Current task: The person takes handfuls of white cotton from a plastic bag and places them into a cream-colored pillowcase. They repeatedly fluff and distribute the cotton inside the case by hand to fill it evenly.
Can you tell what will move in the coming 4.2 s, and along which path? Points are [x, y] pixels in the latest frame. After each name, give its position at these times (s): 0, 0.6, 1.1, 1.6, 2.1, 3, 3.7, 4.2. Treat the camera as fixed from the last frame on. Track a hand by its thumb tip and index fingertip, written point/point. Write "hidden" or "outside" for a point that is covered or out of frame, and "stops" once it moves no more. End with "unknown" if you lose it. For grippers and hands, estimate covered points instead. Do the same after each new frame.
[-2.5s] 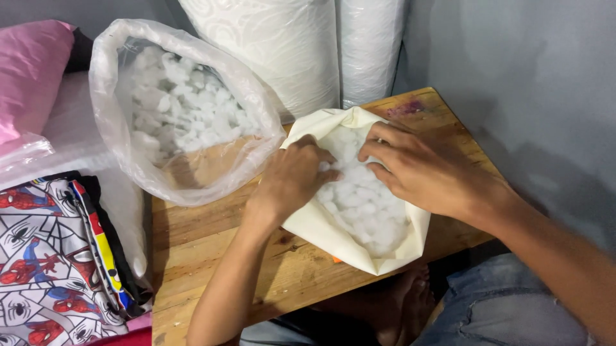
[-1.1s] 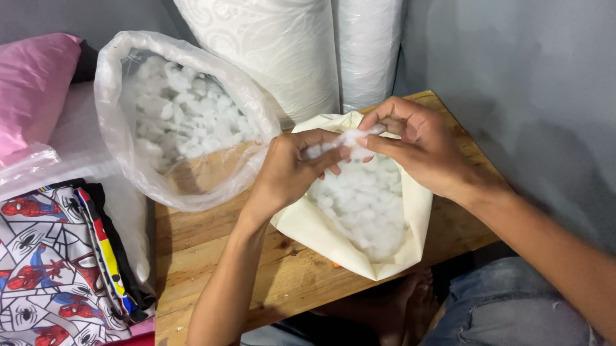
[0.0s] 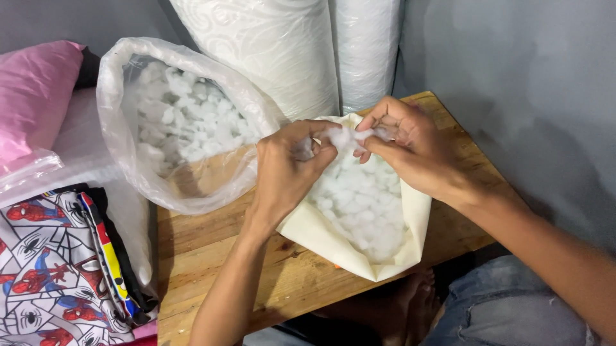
white cotton tuft: hidden hidden hidden hidden hidden hidden [309, 176] [331, 164]
left hand: [325, 147]/[332, 130] [339, 149]/[340, 133] [322, 136]/[326, 126] [327, 156]/[337, 135] [318, 150]/[341, 134] [319, 162]/[335, 147] [309, 189]/[309, 175] [338, 179]/[326, 163]
right hand: [363, 138]/[360, 127] [364, 147]/[353, 143] [356, 146]/[355, 138] [352, 149]/[350, 135] [355, 154]/[354, 145] [383, 175]/[370, 154] [378, 173]/[374, 170] [336, 176]/[330, 155]

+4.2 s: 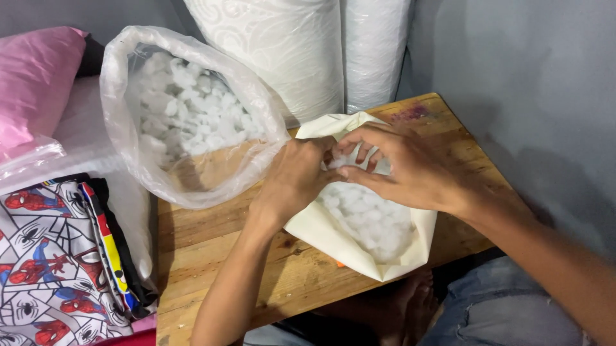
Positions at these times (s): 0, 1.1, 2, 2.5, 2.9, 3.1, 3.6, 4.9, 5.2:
cream pillowcase: [360, 200] [360, 200] [360, 200] [360, 200] [360, 200] [360, 200] [360, 200] [365, 196] [348, 188]
white cotton tuft: [341, 161] [342, 145] [299, 110] hidden hidden hidden hidden hidden hidden
left hand: [348, 176]/[335, 161] [337, 151]/[342, 100] [310, 102]/[300, 90] [336, 184]/[345, 170] [332, 189]/[334, 181] [334, 191]/[332, 194] [248, 137]/[248, 130] [307, 188]/[289, 180] [287, 177]/[278, 171]
right hand: [347, 173]/[341, 152] [340, 173]/[339, 132] [373, 184]/[373, 180] [390, 204]/[389, 190] [380, 203]/[377, 208] [372, 219]/[370, 219] [344, 221]/[349, 222] [315, 196]/[321, 178] [317, 198]/[314, 175]

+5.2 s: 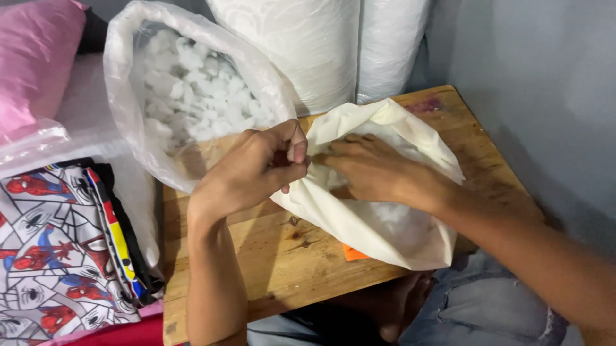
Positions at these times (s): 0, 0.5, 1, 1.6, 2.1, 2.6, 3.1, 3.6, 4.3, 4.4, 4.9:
cream pillowcase: [371, 186] [364, 190] [367, 183] [368, 181] [383, 176] [379, 179] [378, 180] [381, 181] stops
left hand: [307, 172]/[297, 165] [310, 189]/[298, 175] [305, 168]/[300, 161] [407, 226]/[417, 181] [391, 197]/[398, 171] [425, 210]/[421, 191] [436, 217]/[427, 184] [421, 221]/[412, 171] [376, 178]/[374, 173] [377, 185]/[375, 175] [422, 227]/[424, 184]
right hand: [332, 192]/[328, 168] [326, 236]/[303, 209] [377, 230]/[350, 223] [441, 223]/[453, 216] [458, 224]/[479, 223] [454, 224]/[473, 226] [450, 237]/[475, 236] [454, 224]/[474, 229] [452, 238]/[477, 238] [453, 237]/[479, 236] [453, 238]/[476, 240]

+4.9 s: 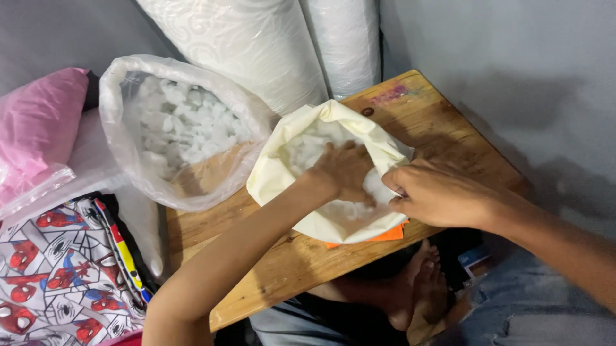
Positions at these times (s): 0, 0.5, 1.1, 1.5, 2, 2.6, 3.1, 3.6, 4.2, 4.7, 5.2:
cream pillowcase: [330, 172] [329, 169] [326, 168] [306, 170] [257, 169] [279, 164] [290, 165] [279, 163] [292, 160] [317, 166] [324, 161]
left hand: [376, 203]/[376, 164] [371, 193]/[373, 165] [272, 151]/[235, 155] [254, 171]/[249, 190] [232, 188]/[223, 203] [235, 173]/[243, 188] [252, 177]/[251, 193] [243, 189]/[238, 205] [240, 173]/[224, 183] [372, 178]/[351, 150] [362, 179]/[353, 171]
right hand: [390, 206]/[412, 205] [396, 214]/[413, 211] [363, 180]/[375, 166] [287, 206]/[285, 185] [292, 213]/[288, 201] [317, 209]/[316, 198] [325, 218]/[317, 192] [330, 203]/[334, 191] [332, 190]/[320, 174] [331, 111]/[340, 119] [332, 106]/[337, 117]

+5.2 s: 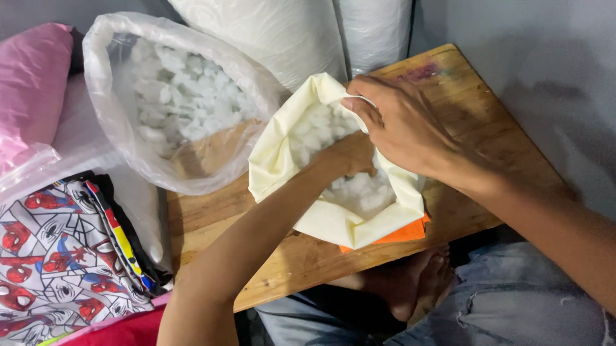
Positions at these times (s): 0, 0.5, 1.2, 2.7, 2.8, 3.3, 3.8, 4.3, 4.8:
cream pillowcase: [337, 163] [327, 178] [325, 183] [312, 181] [316, 179] [326, 171] [338, 182] [334, 184] [337, 189]
left hand: [376, 174]/[366, 163] [376, 189]/[368, 145] [256, 153]/[254, 181] [220, 155]/[222, 157] [217, 151]/[216, 144] [370, 208]/[371, 189] [352, 146]/[357, 154] [387, 223]/[375, 140] [361, 152]/[362, 134]
right hand: [352, 98]/[356, 112] [367, 90]/[366, 92] [278, 201]/[278, 184] [338, 237]/[350, 215] [362, 307]/[349, 230] [391, 235]/[371, 235] [419, 274]/[376, 270] [427, 273]/[380, 266] [440, 294]/[382, 291]

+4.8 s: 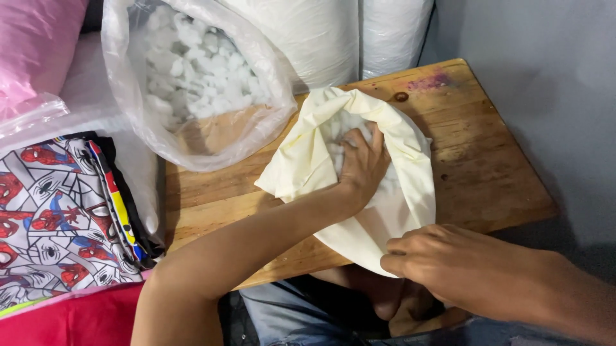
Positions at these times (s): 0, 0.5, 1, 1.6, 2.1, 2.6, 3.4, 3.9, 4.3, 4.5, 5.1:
cream pillowcase: [354, 177] [353, 180] [355, 179] [344, 160] [344, 154] [345, 161] [343, 155] stops
handful of white cotton: hidden hidden hidden hidden hidden hidden hidden [162, 48] [168, 76] [173, 79] [179, 75]
left hand: [373, 149]/[375, 132] [347, 176]/[362, 147] [325, 163]/[278, 111] [229, 178]/[215, 186] [229, 154]/[241, 152] [234, 150]/[249, 141] [201, 91]/[205, 95] [205, 109]/[204, 108] [186, 111]/[191, 104] [174, 113]/[185, 103] [153, 113]/[184, 103]
right hand: [443, 286]/[388, 278] [440, 284]/[384, 271] [396, 218]/[396, 188] [449, 137]/[458, 118] [454, 106]/[450, 94] [415, 120]/[424, 111] [377, 108]/[380, 90] [220, 69]/[203, 60] [141, 80]/[144, 49] [150, 94]/[163, 76] [187, 88]/[189, 62]

